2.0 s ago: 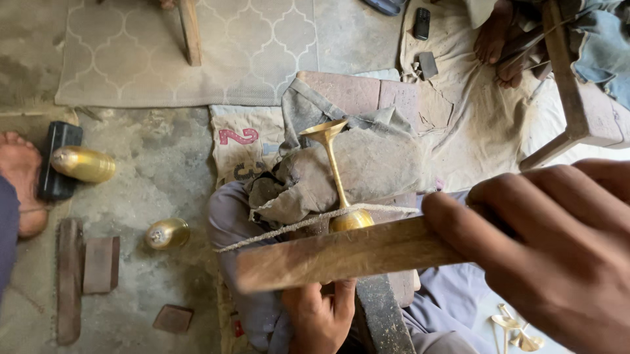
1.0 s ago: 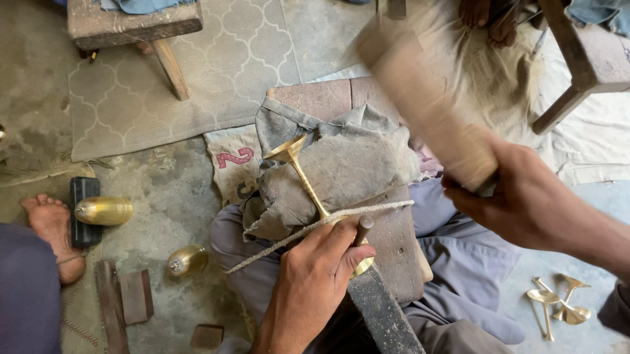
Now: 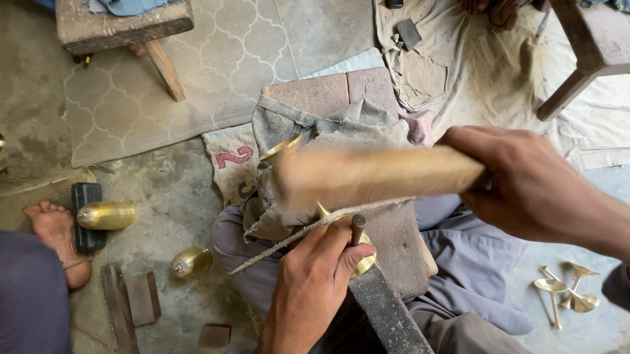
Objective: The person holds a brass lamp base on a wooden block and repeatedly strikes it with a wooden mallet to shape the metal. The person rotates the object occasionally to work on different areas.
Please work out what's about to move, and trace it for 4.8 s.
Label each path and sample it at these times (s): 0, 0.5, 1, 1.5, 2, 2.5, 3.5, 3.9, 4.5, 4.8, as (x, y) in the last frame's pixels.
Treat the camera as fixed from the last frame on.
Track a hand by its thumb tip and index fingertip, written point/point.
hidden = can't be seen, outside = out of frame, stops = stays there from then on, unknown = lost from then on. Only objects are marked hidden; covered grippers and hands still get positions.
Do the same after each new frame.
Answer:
wooden mallet stick: (399, 173) (418, 181) (388, 173) (388, 143) (403, 184) (397, 193) (400, 193) (356, 182) (392, 193) (386, 198)
small metal chisel: (356, 232) (356, 234) (349, 235) (347, 236) (344, 243) hidden hidden (327, 243) (331, 251) (302, 261)
left hand: (370, 248)/(355, 226) (372, 247)/(354, 232) (368, 248)/(349, 239) (365, 250)/(347, 236) (357, 246)/(342, 236) (357, 250)/(340, 238) (353, 250)/(337, 238) (349, 250)/(334, 242) stops
right hand: (457, 194)/(445, 168) (463, 186)/(450, 164) (457, 188)/(436, 162) (450, 189)/(439, 168) (446, 182)/(431, 156) (447, 190)/(432, 160) (445, 176)/(430, 146) (435, 172)/(420, 152) (438, 176)/(420, 153) (440, 179)/(419, 154)

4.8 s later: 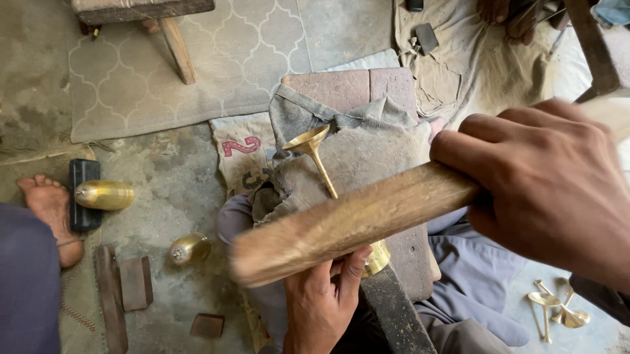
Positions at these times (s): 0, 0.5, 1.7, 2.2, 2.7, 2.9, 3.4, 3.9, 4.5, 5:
wooden mallet stick: (408, 200) (515, 134) (527, 165) (519, 174) (512, 183) (530, 173) (519, 82) (427, 118) (420, 93) (436, 100)
small metal chisel: (315, 258) (273, 268) hidden hidden hidden (288, 234) (307, 196) (307, 191) stops
left hand: (365, 249)/(351, 242) (292, 267)/(281, 261) unknown
right hand: (465, 184)/(447, 158) (485, 201)/(505, 188) (490, 193)/(494, 195) unknown

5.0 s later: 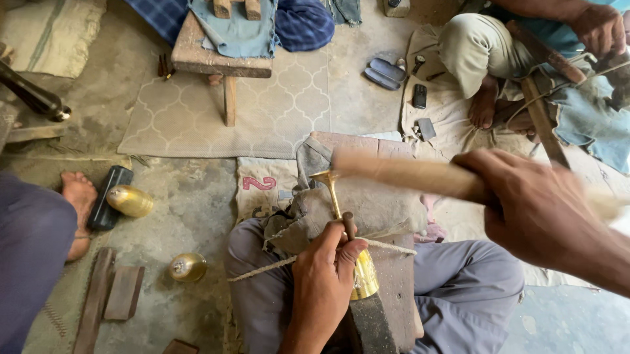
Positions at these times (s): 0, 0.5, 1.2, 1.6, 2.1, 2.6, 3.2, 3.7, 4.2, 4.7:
wooden mallet stick: (448, 181) (454, 193) (423, 180) (418, 196) (435, 214) (454, 226) (435, 202) (452, 230) (450, 245) (451, 173)
small metal chisel: (349, 229) (352, 236) (347, 240) (348, 244) (349, 249) (352, 253) (355, 258) (361, 265) (321, 261) (352, 231)
left hand: (363, 238)/(350, 235) (364, 241)/(352, 236) (362, 250)/(352, 244) (364, 254)/(351, 252) (365, 255)/(355, 251) (367, 261)/(356, 253) (372, 263)/(360, 253) (374, 269)/(359, 260) (342, 260)/(338, 257) (371, 243)/(357, 227)
right hand: (492, 197)/(471, 173) (496, 194)/(469, 173) (485, 209)/(477, 176) (487, 222)/(475, 191) (487, 220)/(465, 188) (502, 228)/(479, 193) (475, 230)/(465, 195) (487, 234)/(465, 206) (480, 251)/(483, 207) (462, 254)/(473, 230)

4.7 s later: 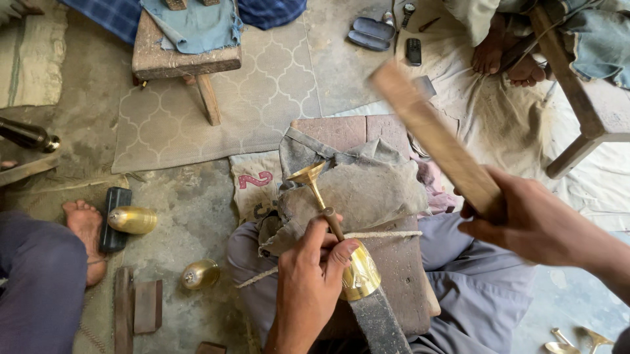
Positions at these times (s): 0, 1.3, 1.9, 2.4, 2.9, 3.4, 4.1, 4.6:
wooden mallet stick: (443, 144) (387, 165) (386, 176) (395, 193) (401, 228) (412, 194) (416, 200) (404, 241)
small metal chisel: (336, 229) (349, 235) (353, 241) (349, 246) (357, 257) (363, 254) (361, 261) (358, 271)
left hand: (355, 241)/(342, 223) (366, 249)/(351, 234) (365, 256)/(352, 238) (364, 260)/(352, 240) (369, 263)/(353, 249) (372, 267)/(359, 250) (372, 275)/(360, 256) (370, 281)/(361, 262)
right hand: (462, 232)/(473, 204) (444, 217)/(420, 180) (449, 224)/(424, 178) (455, 221)/(427, 188) (474, 233)/(452, 214) (458, 254)/(456, 228) (460, 255)/(459, 232) (468, 250)/(468, 229)

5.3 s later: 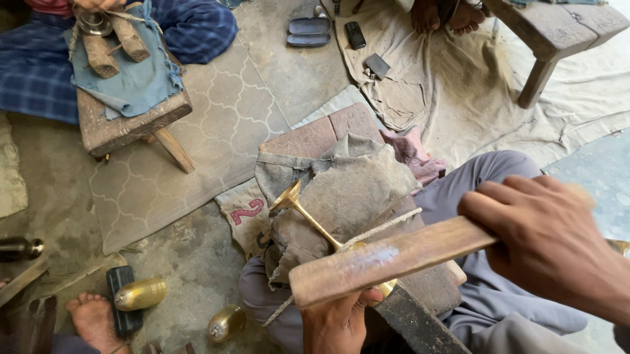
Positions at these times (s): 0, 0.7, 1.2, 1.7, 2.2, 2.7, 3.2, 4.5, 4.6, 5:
wooden mallet stick: (423, 248) (471, 192) (493, 172) (372, 246) (377, 215) (434, 182) (459, 199) (434, 169) (407, 173) (397, 201)
small metal chisel: (326, 287) (293, 301) (343, 274) (360, 288) (362, 256) (374, 227) (390, 221) (361, 257) (360, 254) (359, 252)
left hand: (378, 284)/(371, 263) (312, 298)/(299, 285) (371, 261)/(353, 266) (368, 262)/(351, 264) (378, 249)/(357, 250) (395, 238)/(368, 223) (406, 240)/(384, 220) (385, 253)/(362, 253) (384, 253)/(363, 254) (384, 257)/(355, 247)
right hand: (494, 234)/(481, 217) (497, 242)/(506, 214) (495, 233)/(510, 198) (443, 221)/(427, 183) (463, 190)/(450, 153) (493, 189)/(463, 162) (504, 216)/(488, 187) (477, 203)/(479, 170) (467, 195)/(469, 157) (443, 185)/(428, 176)

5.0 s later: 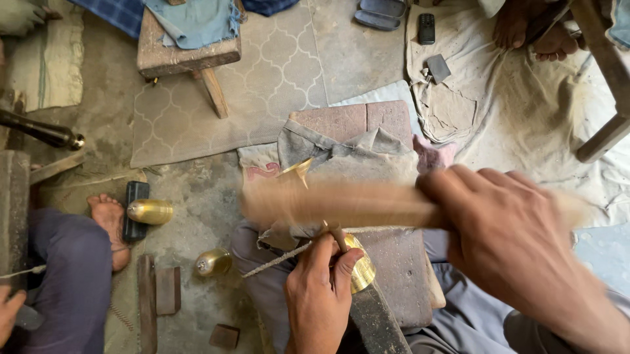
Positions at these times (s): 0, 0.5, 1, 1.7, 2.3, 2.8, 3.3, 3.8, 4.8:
wooden mallet stick: (394, 205) (399, 169) (512, 229) (454, 207) (392, 150) (372, 173) (386, 195) (365, 169) (373, 164)
small metal chisel: (340, 239) (333, 249) (399, 231) (378, 227) (336, 230) (332, 235) (272, 243) (301, 226) (312, 224)
left hand: (360, 252)/(338, 233) (351, 248)/(340, 246) (384, 250)/(394, 224) (365, 243)/(381, 216) (351, 244)/(336, 235) (350, 247)/(333, 245) (298, 242)/(290, 241) (318, 229)/(311, 222) (326, 229)/(322, 231)
right hand: (444, 204)/(433, 190) (461, 226)/(475, 185) (498, 281)/(515, 258) (478, 252)/(489, 218) (460, 190)/(464, 148) (467, 200)/(463, 170) (478, 215)/(475, 162) (456, 173)/(437, 128) (400, 158)/(371, 133)

